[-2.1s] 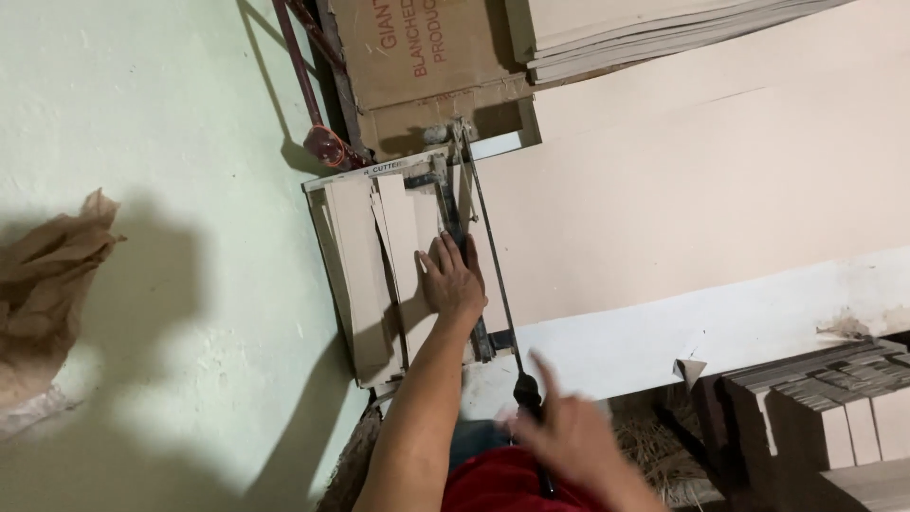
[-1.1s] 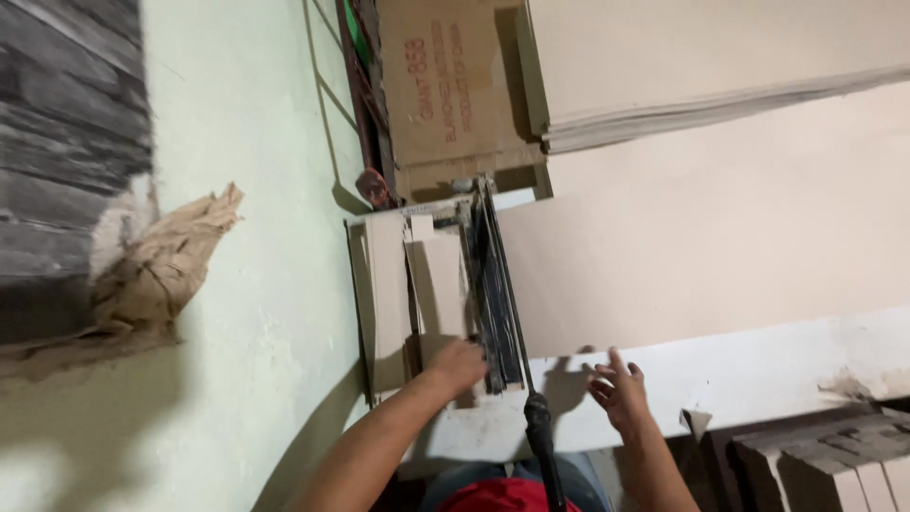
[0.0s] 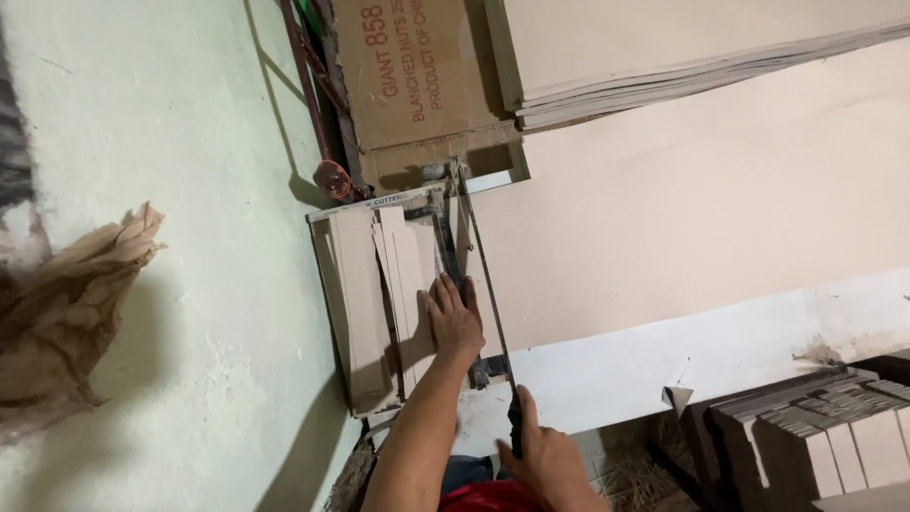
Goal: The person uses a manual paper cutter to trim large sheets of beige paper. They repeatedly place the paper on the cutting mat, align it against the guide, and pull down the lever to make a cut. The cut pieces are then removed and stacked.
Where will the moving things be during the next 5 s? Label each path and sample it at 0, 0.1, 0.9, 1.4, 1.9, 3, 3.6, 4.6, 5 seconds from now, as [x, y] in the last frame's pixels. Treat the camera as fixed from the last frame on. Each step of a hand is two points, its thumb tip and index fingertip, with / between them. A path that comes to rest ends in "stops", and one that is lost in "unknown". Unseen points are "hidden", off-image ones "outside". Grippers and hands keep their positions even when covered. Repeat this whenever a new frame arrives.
large beige paper sheet: [718, 232] [717, 234] [724, 228] [719, 259] [707, 235] [716, 247] [690, 237] [701, 244] [706, 253]
beige paper strip: hidden hidden [426, 298] [423, 279] [423, 279] hidden hidden hidden hidden
beige paper strip: hidden hidden hidden hidden hidden [446, 299] [409, 288] [409, 288] hidden
beige paper strip: hidden hidden hidden hidden hidden hidden hidden [477, 281] [429, 296]
left hand: [480, 346]/[469, 279] [481, 347]/[469, 281] [457, 374]/[456, 384] [474, 333]/[472, 303] [484, 344]/[466, 278] [474, 365]/[471, 371] [490, 338]/[470, 291] [484, 335]/[502, 309] [442, 363]/[447, 360]
right hand: [499, 449]/[521, 387] [514, 438]/[521, 388] [616, 323]/[620, 335] [603, 355]/[600, 363] [575, 345]/[569, 356] [597, 340]/[615, 344] [580, 338]/[579, 344] [519, 429]/[534, 385] [620, 326]/[621, 337]

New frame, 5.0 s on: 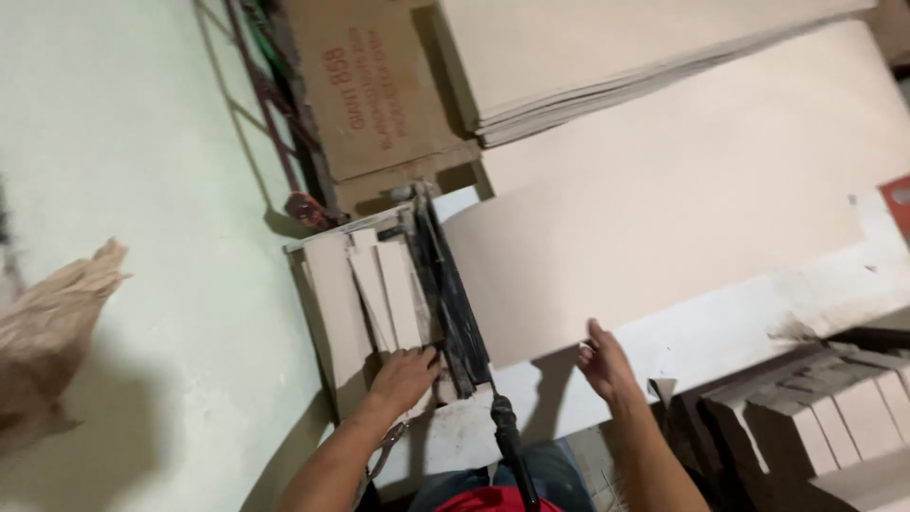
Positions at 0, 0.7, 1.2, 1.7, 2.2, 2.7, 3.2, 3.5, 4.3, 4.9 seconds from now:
paper cutter lever with black handle: [491, 373] [491, 373] [481, 344] [490, 369] [490, 369] [480, 364] [475, 342] [476, 345] [485, 374] [485, 374]
large beige paper sheet: [654, 239] [615, 222] [616, 228] [636, 224] [617, 232] [602, 227] [610, 238] [615, 246] [634, 262] [608, 242]
beige paper strip: hidden hidden [447, 291] [409, 310] [396, 293] hidden hidden hidden hidden hidden
beige paper strip: hidden hidden hidden hidden hidden hidden [446, 289] [446, 289] [371, 328] [371, 323]
left hand: [422, 374]/[428, 371] [466, 357]/[434, 300] [459, 355]/[444, 294] [458, 379]/[456, 380] [464, 345]/[446, 293] [454, 350]/[439, 286] [435, 347]/[439, 290] [454, 352]/[439, 291] [406, 387]/[432, 367] [461, 362]/[440, 293]
right hand: [590, 319]/[594, 330] [519, 362]/[525, 369] [499, 425]/[500, 385] [577, 317]/[601, 330] [551, 334]/[547, 349] [472, 447]/[498, 383] [491, 436]/[501, 393] [489, 427]/[500, 388] [591, 343]/[596, 357] [519, 356]/[523, 379]

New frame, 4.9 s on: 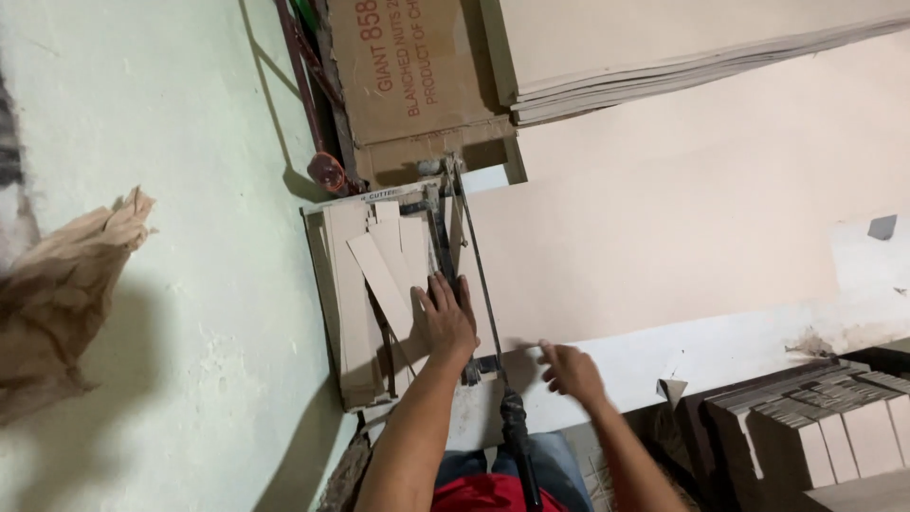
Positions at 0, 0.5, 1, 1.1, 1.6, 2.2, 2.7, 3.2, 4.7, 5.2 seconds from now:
paper cutter lever with black handle: [502, 363] [493, 331] [503, 365] [503, 365] [503, 365] [503, 365] [494, 329] [501, 367] [495, 328] [502, 363]
large beige paper sheet: [647, 242] [647, 246] [646, 245] [653, 251] [651, 271] [628, 249] [635, 247] [641, 257] [634, 254] [631, 254]
beige paper strip: hidden [469, 274] [451, 298] [415, 295] [414, 280] hidden hidden hidden hidden hidden
beige paper strip: hidden hidden hidden hidden hidden hidden [469, 273] [455, 294] hidden hidden
beige paper strip: hidden hidden hidden hidden hidden hidden hidden hidden [469, 272] [425, 287]
left hand: [476, 347]/[461, 276] [479, 348]/[463, 278] [470, 359]/[469, 371] [446, 366]/[447, 371] [452, 324]/[464, 292] [469, 347]/[445, 315] [471, 346]/[463, 280] [473, 365]/[466, 374] [480, 345]/[467, 281] [468, 368]/[463, 371]
right hand: [539, 348]/[539, 372] [499, 421]/[509, 378] [584, 341]/[599, 345] [607, 324]/[615, 339] [598, 351]/[595, 369] [545, 360]/[544, 379] [509, 423]/[512, 377] [576, 354]/[581, 357] [501, 423]/[515, 379] [607, 331]/[616, 341]

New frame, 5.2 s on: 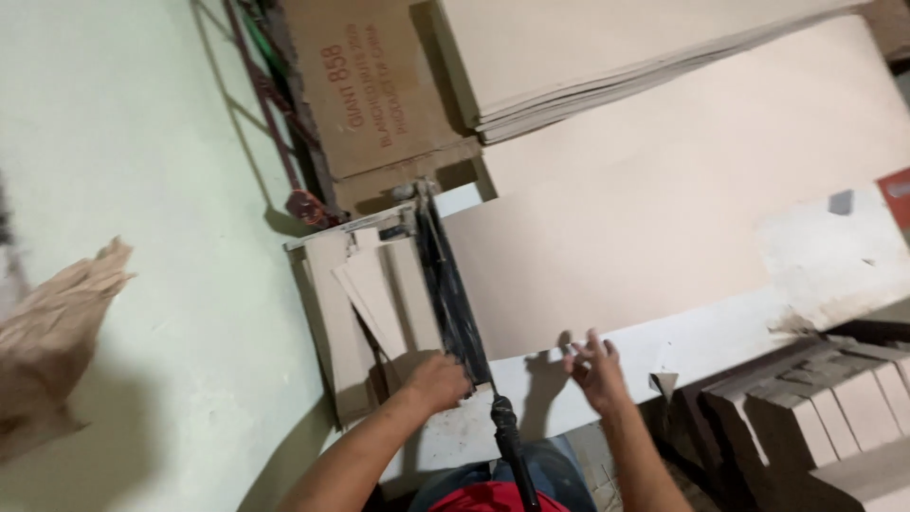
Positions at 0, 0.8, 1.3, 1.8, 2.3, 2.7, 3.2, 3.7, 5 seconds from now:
paper cutter lever with black handle: [489, 373] [489, 373] [482, 340] [478, 335] [486, 354] [491, 374] stops
large beige paper sheet: [604, 256] [577, 254] [583, 255] [584, 257] [592, 262] [592, 262] [576, 278] [575, 267] [590, 272]
beige paper strip: hidden hidden [450, 287] [450, 287] [450, 287] [440, 308] hidden hidden hidden
left hand: [459, 383]/[454, 387] [464, 358]/[437, 294] [458, 354]/[446, 293] [464, 356]/[447, 294] [469, 354]/[452, 293] [471, 386]/[465, 392] [453, 362]/[451, 326] [465, 358]/[441, 305] [432, 399]/[440, 392]
right hand: [588, 331]/[601, 342] [538, 359]/[548, 383] [499, 427]/[505, 388] [498, 430]/[506, 390] [496, 438]/[506, 392] [558, 347]/[563, 352] [562, 355]/[559, 364] [540, 354]/[539, 370] [577, 335]/[578, 348]

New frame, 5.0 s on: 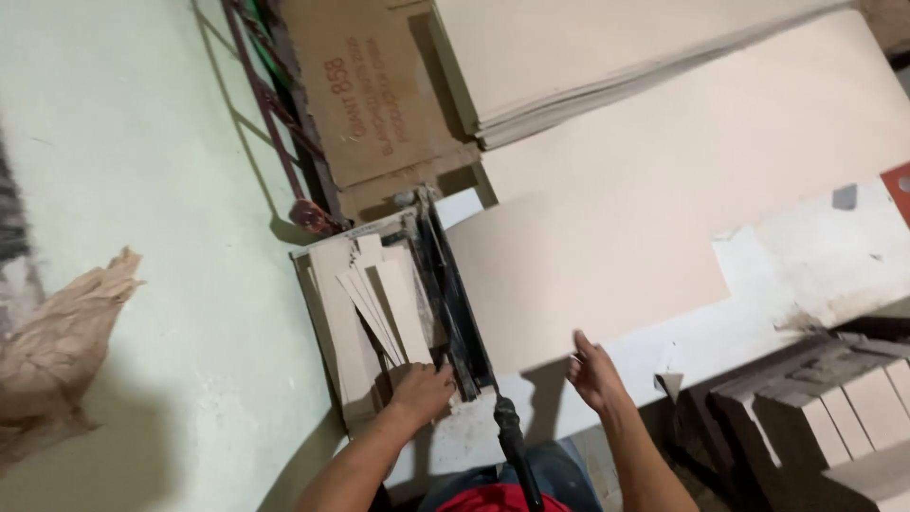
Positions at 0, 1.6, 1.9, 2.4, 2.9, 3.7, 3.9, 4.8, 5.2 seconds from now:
large beige paper sheet: [586, 267] [575, 267] [575, 267] [604, 257] [722, 279] [654, 265] [654, 265] [643, 257] [579, 274]
beige paper strip: hidden [450, 305] [404, 319] hidden hidden hidden hidden hidden hidden
left hand: [434, 398]/[443, 392] [482, 374]/[487, 374] [429, 401]/[440, 377] [458, 459]/[452, 438] [470, 488]/[459, 479] [441, 506]/[431, 494] [431, 494]/[425, 475] [424, 359]/[392, 331] [450, 350]/[428, 310]
right hand: [576, 331]/[578, 344] [513, 405]/[506, 381] [586, 361]/[582, 360] [662, 295]/[672, 306] [865, 264]/[867, 283] [666, 331]/[667, 326] [626, 372]/[638, 368] [631, 334]/[643, 341] [549, 357]/[547, 366]

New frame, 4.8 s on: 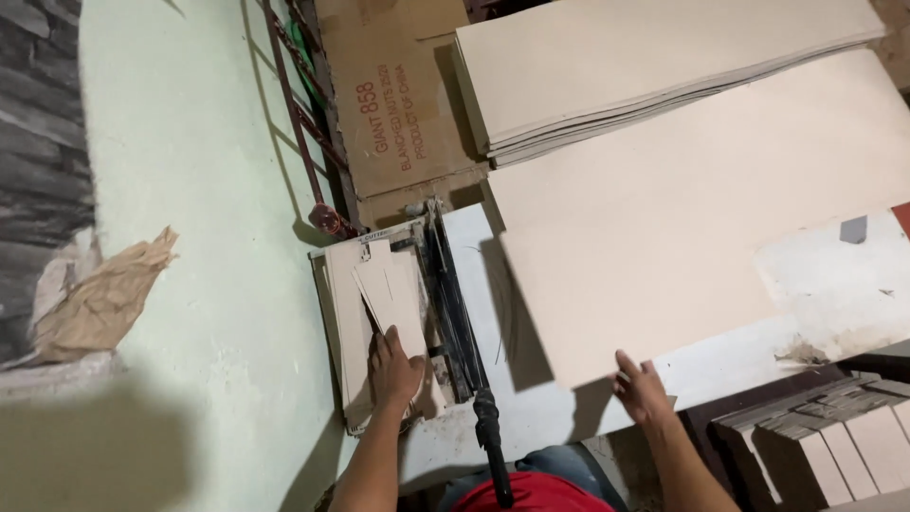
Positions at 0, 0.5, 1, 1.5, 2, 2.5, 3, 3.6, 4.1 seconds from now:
large beige paper sheet: [637, 279] [573, 290] [551, 268] [544, 268] [553, 263] [554, 268] [544, 284] [542, 271] [546, 272]
beige paper strip: hidden hidden hidden hidden [455, 299] [400, 319] [392, 305] hidden hidden
left hand: [417, 355]/[390, 327] [443, 351]/[426, 311] [464, 348]/[443, 286] [459, 349]/[437, 301] [464, 322]/[449, 285] [415, 389]/[431, 380] [469, 354]/[446, 293] stops
right hand: [619, 351]/[632, 360] [537, 367]/[535, 375] [516, 345]/[510, 360] [462, 431]/[490, 383] [471, 425]/[495, 384] [561, 327]/[579, 343] [538, 349]/[535, 363] [478, 451]/[495, 392] [501, 441]/[504, 397]

